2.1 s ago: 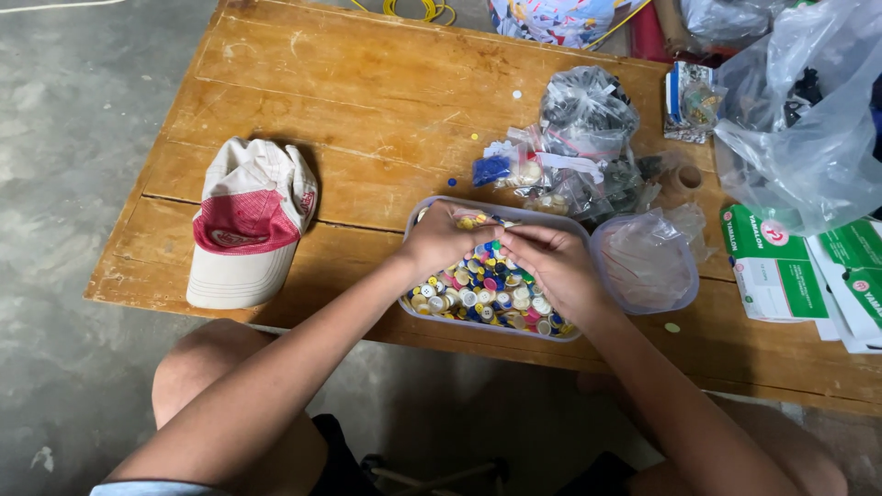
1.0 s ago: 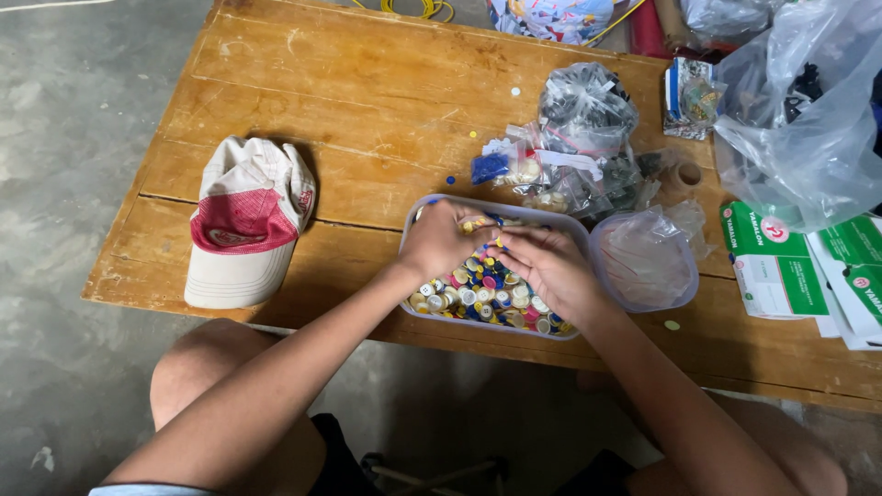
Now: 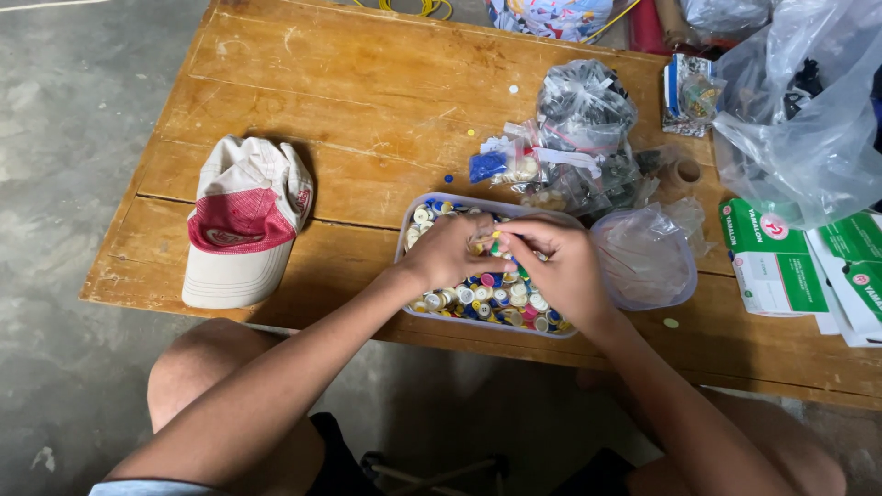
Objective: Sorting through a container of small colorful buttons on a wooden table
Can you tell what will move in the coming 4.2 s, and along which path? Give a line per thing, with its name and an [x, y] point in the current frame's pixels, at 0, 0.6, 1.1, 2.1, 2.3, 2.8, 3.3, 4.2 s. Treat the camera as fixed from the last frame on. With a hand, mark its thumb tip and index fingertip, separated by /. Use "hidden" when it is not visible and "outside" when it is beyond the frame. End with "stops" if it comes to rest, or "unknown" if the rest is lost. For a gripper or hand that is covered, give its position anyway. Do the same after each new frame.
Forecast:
small clear bag of yellow buttons: [482, 244] [486, 256] [487, 251] [497, 216] [523, 156] [529, 194] stops
left hand: [510, 264]/[496, 252] [520, 290]/[513, 248] [521, 279]/[517, 256] [528, 225]/[528, 206] [491, 199]/[474, 188] [494, 288]/[482, 272] [476, 289]/[480, 237] [533, 239]/[532, 243]
right hand: [504, 239]/[494, 228] [497, 244]/[487, 233] [506, 238]/[491, 224] [527, 212]/[520, 206] [552, 146]/[553, 142] [555, 192]/[561, 195] [610, 255]/[630, 237] [532, 247]/[536, 230]

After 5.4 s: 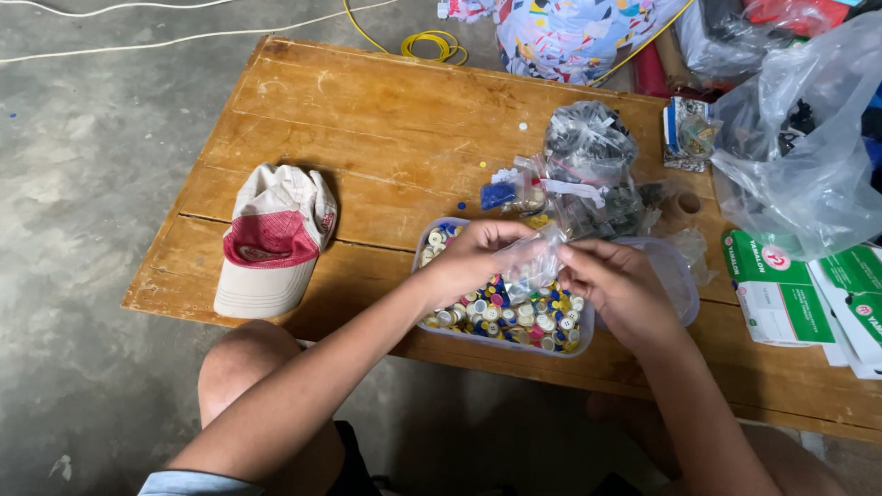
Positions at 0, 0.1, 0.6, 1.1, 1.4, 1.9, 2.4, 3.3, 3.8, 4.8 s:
small clear zip bag: [532, 258] [537, 263] [538, 246] [537, 239] [543, 224] [545, 228] [501, 202] [506, 246] [500, 246] [497, 243]
left hand: [543, 247]/[551, 243] [540, 250]/[554, 250] [543, 263]/[543, 258] [536, 250]/[531, 243] [530, 228]/[522, 232] [526, 226]/[516, 248] [519, 202]/[523, 215] [531, 257]/[504, 249] [524, 253]/[502, 247] [526, 240]/[508, 254]
right hand: [564, 251]/[552, 249] [580, 242]/[569, 251] [559, 255]/[561, 250] [575, 238]/[570, 230] [584, 229]/[577, 226] [587, 228]/[583, 222] [569, 246]/[565, 238] [553, 278]/[554, 274] [592, 281]/[611, 283] [583, 281]/[601, 268]

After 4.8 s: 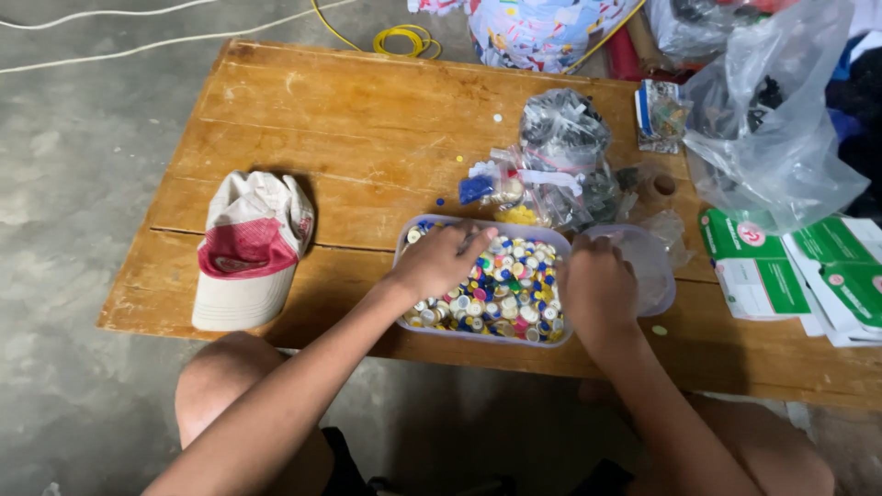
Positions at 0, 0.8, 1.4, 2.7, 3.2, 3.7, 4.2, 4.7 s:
small clear zip bag: [471, 238] [479, 242] [484, 245] [482, 237] [486, 242] [487, 244] [484, 241] [468, 214]
green button: [500, 291] [508, 271] [513, 256] [518, 236] [519, 240] [518, 238] [516, 243] [513, 251]
left hand: [499, 233]/[484, 248] [507, 237]/[506, 254] [501, 255]/[491, 221] [494, 252]/[500, 218] [493, 262]/[502, 224] [495, 263]/[505, 226] [498, 256]/[502, 221] [484, 216]/[481, 204]
right hand: [562, 270]/[579, 256] [507, 282]/[507, 272] [507, 265]/[506, 245] [522, 236]/[514, 224] [519, 237]/[511, 225] [520, 236]/[512, 221] [516, 247]/[507, 234] [522, 258]/[507, 252]

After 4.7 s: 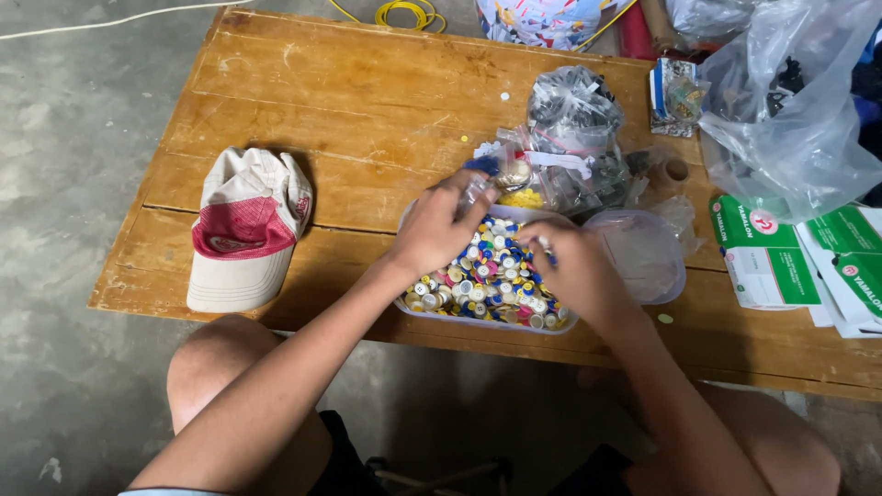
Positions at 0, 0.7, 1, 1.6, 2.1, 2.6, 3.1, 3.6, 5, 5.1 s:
small clear zip bag: [475, 194] [465, 219] [487, 228] [490, 232] [500, 204] [473, 201] [439, 203] [468, 181] [465, 254] [463, 254]
green button: [524, 233] [519, 245] [517, 251] [517, 251] [517, 251] hidden hidden hidden hidden hidden
translucent white button: hidden hidden [535, 203] [503, 234] hidden hidden hidden hidden hidden hidden
left hand: [493, 197]/[490, 183] [476, 170]/[494, 193] [511, 196]/[504, 206] [519, 189]/[527, 210] [513, 224]/[507, 178] [496, 221]/[485, 201] [459, 181]/[461, 200] [506, 201]/[491, 163] [477, 267]/[467, 263] [477, 261]/[468, 257]
right hand: [531, 242]/[515, 235] [480, 274]/[471, 271] [539, 213]/[540, 203] [518, 225]/[517, 218] [540, 212]/[533, 207] [519, 257]/[516, 249] [516, 257]/[516, 241] [447, 291]/[433, 275] [466, 292]/[494, 264] [469, 287]/[494, 256]

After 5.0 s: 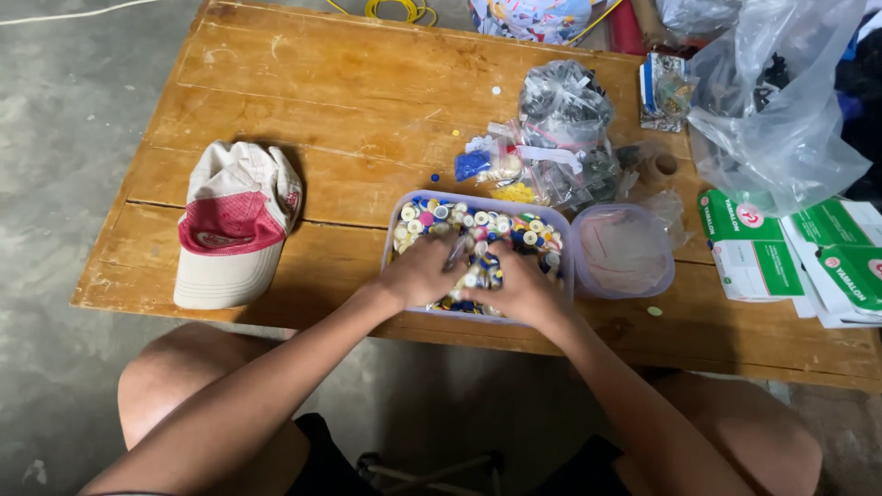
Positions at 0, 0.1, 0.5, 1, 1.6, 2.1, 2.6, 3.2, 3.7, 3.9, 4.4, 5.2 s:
small clear zip bag: [458, 249] [456, 249] [464, 229] [461, 220] [460, 215] [463, 228] [463, 235] [465, 238] [464, 242] [463, 242] [464, 245] [472, 240]
left hand: [470, 262]/[460, 258] [470, 256]/[461, 252] [479, 240]/[479, 237] [474, 233]/[480, 226] [469, 225]/[479, 213] [482, 253]/[475, 217] [474, 256]/[464, 233] [478, 262]/[467, 241] [473, 265]/[466, 239] [470, 262]/[465, 238] [472, 269]/[463, 246] [484, 258]/[476, 240]
right hand: [459, 288]/[487, 259] [462, 283]/[487, 251] [495, 258]/[494, 238] [489, 259]/[484, 232] [499, 233]/[484, 225] [511, 257]/[486, 236] [501, 271]/[498, 266] [504, 252]/[496, 238] [508, 271]/[498, 263] [506, 270]/[501, 260] [505, 271]/[504, 264] [491, 226]/[479, 227]

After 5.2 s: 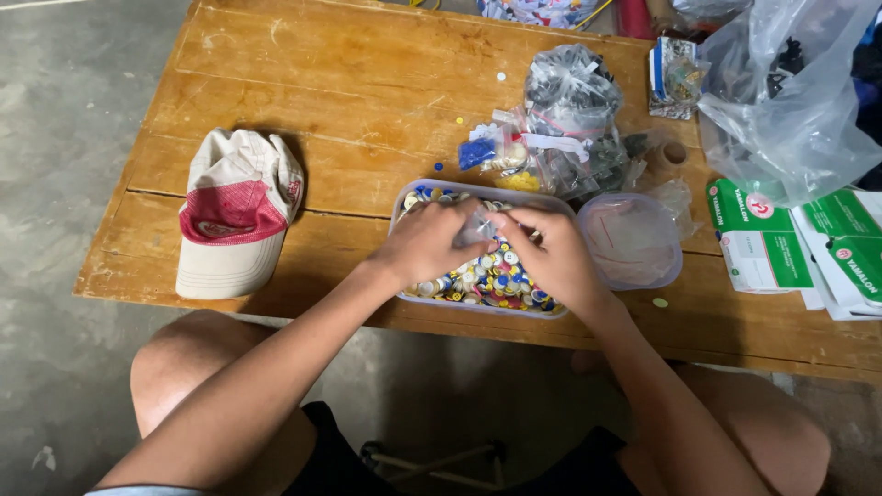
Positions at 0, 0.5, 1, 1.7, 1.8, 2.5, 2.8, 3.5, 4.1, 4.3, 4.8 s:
small clear zip bag: [475, 229] [446, 204] [457, 229] [454, 234] [457, 236] [450, 264] [461, 253] [456, 213] [444, 208] [445, 209] [454, 220]
left hand: [488, 247]/[480, 229] [463, 219]/[454, 224] [472, 253]/[451, 231] [463, 246]/[453, 243] [470, 244]/[462, 243] [461, 278]/[452, 276] [471, 270]/[464, 269] [473, 229]/[457, 216] [456, 229]/[449, 226] [458, 223]/[447, 225] [471, 224]/[467, 217]
right hand: [495, 215]/[483, 216] [469, 288]/[458, 264] [497, 257]/[486, 240] [475, 273]/[462, 261] [474, 270]/[465, 252] [502, 297]/[515, 302] [487, 282]/[478, 273] [456, 290]/[443, 275] [511, 242]/[506, 232] [524, 249]/[524, 214] [487, 255]/[492, 236]

